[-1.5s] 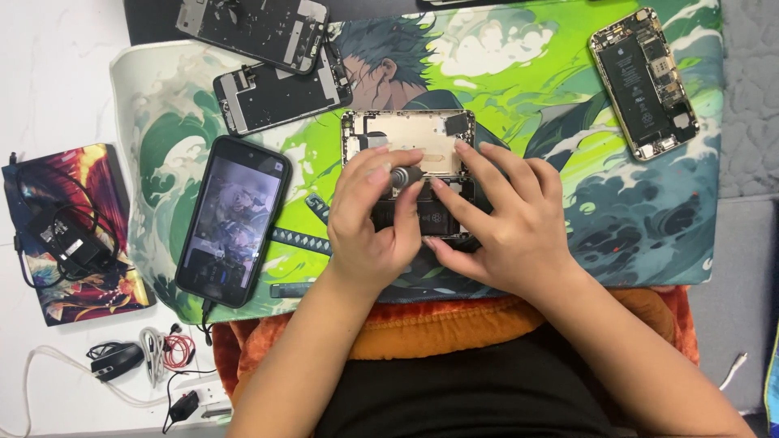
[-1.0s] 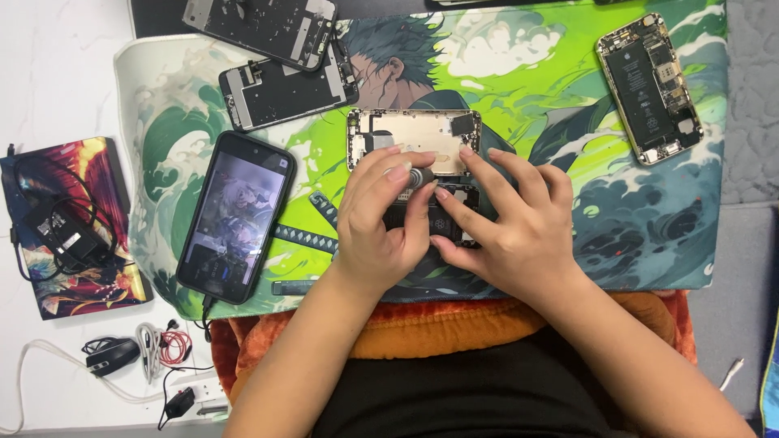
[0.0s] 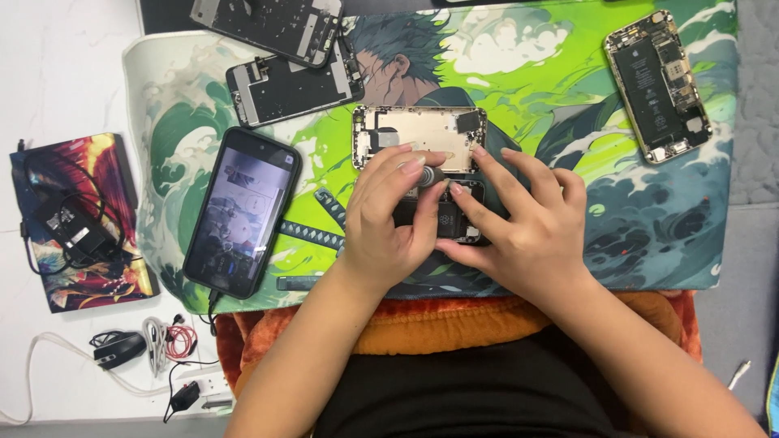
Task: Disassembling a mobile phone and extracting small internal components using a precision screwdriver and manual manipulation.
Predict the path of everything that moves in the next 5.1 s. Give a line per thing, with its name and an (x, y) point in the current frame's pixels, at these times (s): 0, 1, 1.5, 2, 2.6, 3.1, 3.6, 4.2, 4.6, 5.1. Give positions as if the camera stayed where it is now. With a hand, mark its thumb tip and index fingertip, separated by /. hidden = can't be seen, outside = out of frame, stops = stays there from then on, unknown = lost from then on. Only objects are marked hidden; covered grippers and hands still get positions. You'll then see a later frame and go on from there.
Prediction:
gray precision screwdriver: (428, 176) (451, 176) (456, 173) (462, 178) (452, 172) (451, 176) (459, 173) (464, 176) (458, 178) (453, 172)
left hand: (439, 180)/(417, 171) (456, 186)/(451, 164) (460, 184)/(464, 169) (462, 189)/(463, 167) (456, 184)/(458, 162) (455, 187)/(454, 162) (459, 186)/(462, 161) (466, 191)/(485, 172) (466, 188)/(473, 175) (460, 184)/(464, 166)

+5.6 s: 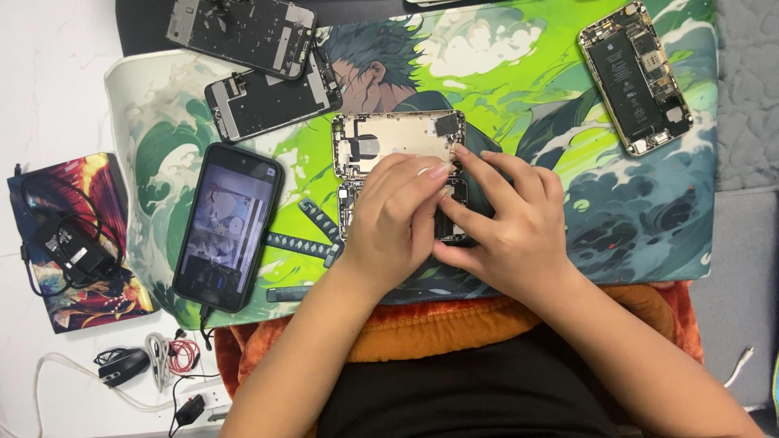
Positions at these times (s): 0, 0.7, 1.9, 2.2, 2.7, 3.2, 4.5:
gray precision screwdriver: (431, 176) (382, 191) (370, 154) (367, 156) (363, 165) (372, 168) (376, 171)
left hand: (441, 187)/(436, 174) (398, 188)/(364, 200) (389, 166)/(344, 136) (388, 167)/(343, 137) (391, 179)/(328, 154) (398, 180)/(342, 155) (401, 182)/(345, 161)
right hand: (430, 237)/(438, 192) (425, 236)/(438, 191) (470, 209)/(472, 204) (463, 198)/(463, 189) (421, 176)/(424, 163) (430, 176)/(428, 166) (435, 180)/(433, 171)

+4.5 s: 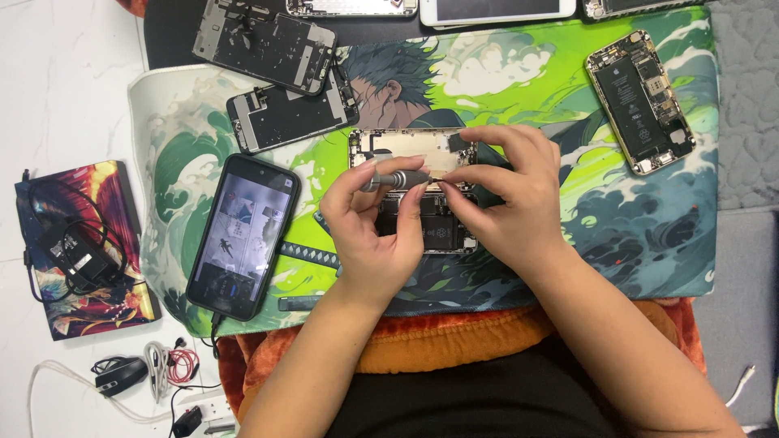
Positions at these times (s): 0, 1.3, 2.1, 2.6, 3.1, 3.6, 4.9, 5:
gray precision screwdriver: (399, 180) (400, 180) (429, 203) (460, 201) (470, 205) (484, 209) (490, 216) (487, 216)
left hand: (420, 191)/(374, 170) (422, 192)/(375, 169) (449, 214)/(414, 182) (473, 212)/(458, 185) (480, 214)/(469, 188) (484, 222)/(503, 206) (499, 232)/(517, 214) (503, 218)/(517, 212)
right hand: (450, 191)/(449, 182) (449, 190)/(449, 180) (483, 244)/(492, 197) (465, 247)/(467, 182) (466, 248)/(472, 183) (471, 245)/(474, 185) (474, 241)/(495, 194) (470, 243)/(490, 193)

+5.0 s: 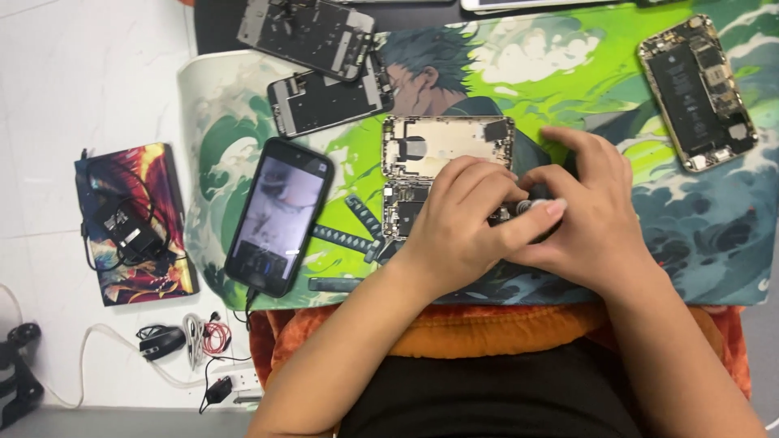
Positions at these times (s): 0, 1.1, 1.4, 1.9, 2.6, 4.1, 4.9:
gray precision screwdriver: (523, 209) (531, 204) (526, 219) (414, 148) (433, 146) (437, 168) (444, 171)
left hand: (540, 213)/(556, 207) (526, 221)/(555, 201) (532, 230)/(552, 224) (438, 161)/(395, 126) (451, 158)/(414, 123) (470, 187)/(415, 145) (469, 188)/(418, 148)
right hand: (503, 237)/(529, 186) (508, 244)/(530, 186) (506, 241)/(531, 188) (494, 251)/(509, 168) (492, 252)/(506, 173) (490, 199)/(489, 185) (490, 200)/(492, 188)

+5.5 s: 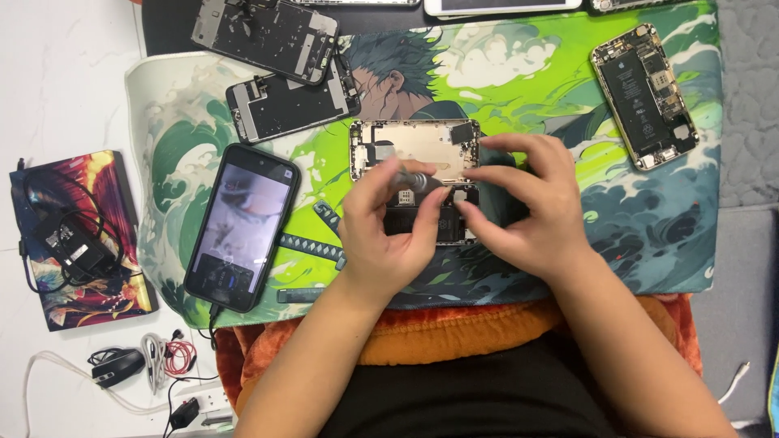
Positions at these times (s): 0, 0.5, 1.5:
gray precision screwdriver: (414, 181) (465, 207) (483, 214)
left hand: (441, 194)/(398, 160) (478, 214)/(469, 186) (486, 230)/(501, 212)
right hand: (467, 208)/(468, 176) (488, 236)/(499, 192) (476, 240)/(477, 177)

